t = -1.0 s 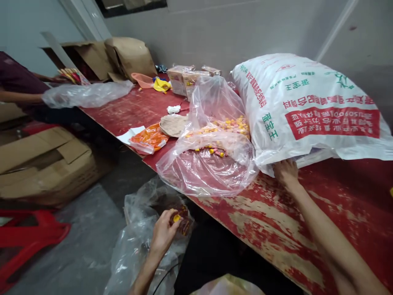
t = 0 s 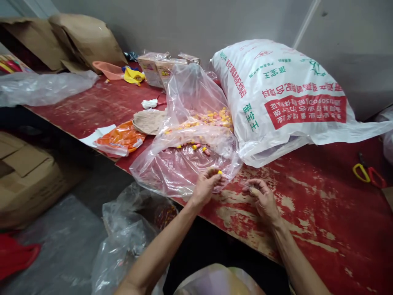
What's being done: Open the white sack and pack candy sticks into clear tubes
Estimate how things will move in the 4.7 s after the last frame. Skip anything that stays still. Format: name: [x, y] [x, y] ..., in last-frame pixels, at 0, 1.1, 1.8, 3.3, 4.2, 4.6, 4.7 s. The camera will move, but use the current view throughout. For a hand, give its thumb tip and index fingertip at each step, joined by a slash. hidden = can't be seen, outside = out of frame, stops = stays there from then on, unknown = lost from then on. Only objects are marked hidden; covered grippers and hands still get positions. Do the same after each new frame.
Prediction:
pink candy stick with yellow cap: [223, 175] [255, 213] [181, 218] hidden hidden hidden hidden
clear plastic tube: [247, 188] [246, 211] [188, 216] hidden hidden hidden hidden
pink candy stick with yellow cap: hidden hidden hidden [236, 200] [251, 214] [192, 215] [172, 217]
clear plastic tube: hidden hidden hidden [243, 203] [243, 212] [199, 214] [179, 215]
left hand: [222, 174]/[220, 171] [235, 206]/[241, 201] [183, 218]/[181, 214] [232, 204]/[236, 190] [234, 204]/[240, 197] [193, 214]/[192, 210] [176, 217]/[173, 215]

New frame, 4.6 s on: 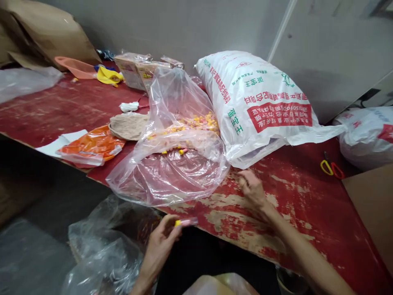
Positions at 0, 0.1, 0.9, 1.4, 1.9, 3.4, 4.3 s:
pink candy stick with yellow cap: [182, 223] [160, 229] hidden hidden hidden hidden hidden
clear plastic tube: [190, 221] [167, 225] hidden hidden hidden hidden hidden
pink candy stick with yellow cap: hidden hidden hidden [224, 188] [236, 211] hidden hidden
clear plastic tube: hidden hidden hidden [236, 187] [242, 213] hidden hidden
left hand: [183, 222]/[181, 218] [164, 228]/[160, 225] [185, 150]/[185, 151] [221, 190]/[223, 187] [233, 215]/[240, 208] [145, 233]/[145, 227] [166, 147]/[169, 152]
right hand: [241, 179]/[236, 176] [251, 162]/[250, 158] [253, 165]/[252, 164] [237, 191]/[232, 189] [240, 213]/[236, 211] [248, 158]/[253, 155] [247, 184]/[247, 178]

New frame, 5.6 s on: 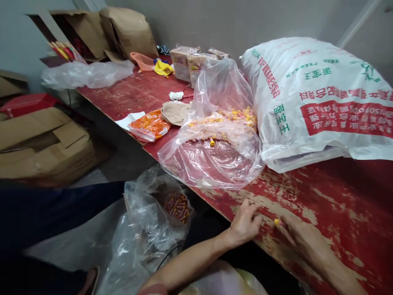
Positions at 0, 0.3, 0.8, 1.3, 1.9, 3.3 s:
pink candy stick with yellow cap: [274, 221] [273, 219] [230, 209] hidden hidden hidden
clear plastic tube: [266, 218] [263, 214] [238, 214] hidden hidden hidden
pink candy stick with yellow cap: [212, 143] [212, 143] [212, 143] [212, 143] [225, 159] hidden
clear plastic tube: hidden hidden hidden hidden [273, 192] [257, 200]
left hand: [259, 218]/[265, 214] [253, 207]/[258, 204] [232, 205]/[230, 204] [196, 171]/[197, 171] [223, 160]/[223, 158] [248, 197]/[251, 193]
right hand: [275, 224]/[274, 225] [274, 222]/[275, 227] [263, 203]/[255, 198] [275, 160]/[279, 162] [272, 196]/[269, 189] [264, 205]/[265, 209]

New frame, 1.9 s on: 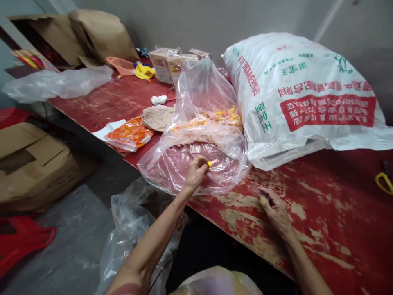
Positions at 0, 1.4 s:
clear plastic tube: [261, 193] [245, 204]
left hand: [209, 165]/[209, 163] [235, 202]/[239, 197]
right hand: [260, 198]/[257, 190] [252, 207]/[254, 212]

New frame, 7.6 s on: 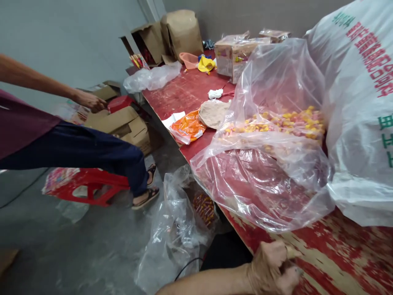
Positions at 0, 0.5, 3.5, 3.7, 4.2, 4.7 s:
pink candy stick with yellow cap: [318, 293] [294, 276] hidden hidden hidden hidden
left hand: [298, 278]/[305, 261] [295, 280]/[302, 272] [212, 205]/[206, 186] [253, 210]/[254, 193] [233, 173]/[237, 164] [240, 148]/[239, 149]

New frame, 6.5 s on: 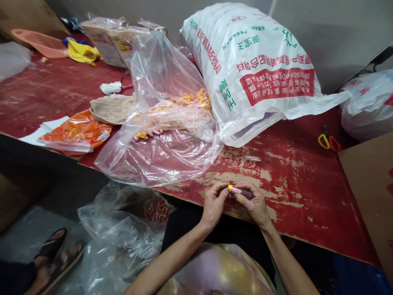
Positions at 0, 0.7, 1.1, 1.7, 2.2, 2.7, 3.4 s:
pink candy stick with yellow cap: [234, 189] [253, 196] [253, 197] [183, 207] hidden hidden hidden
clear plastic tube: [243, 192] [244, 194] [244, 195] [191, 207] hidden hidden hidden
clear plastic tube: [252, 158] [252, 158] [252, 158] [252, 158] [249, 159] [246, 161] [243, 173]
left hand: [230, 190]/[231, 186] [230, 197]/[236, 187] [231, 193]/[236, 188] [179, 208]/[179, 208] [131, 188]/[135, 185] [140, 134]/[148, 138] [207, 174]/[204, 171]
right hand: [237, 194]/[237, 188] [258, 199]/[259, 200] [253, 200]/[254, 201] [204, 207]/[194, 197] [249, 164]/[250, 159] [246, 163]/[249, 157] [242, 174]/[247, 167]

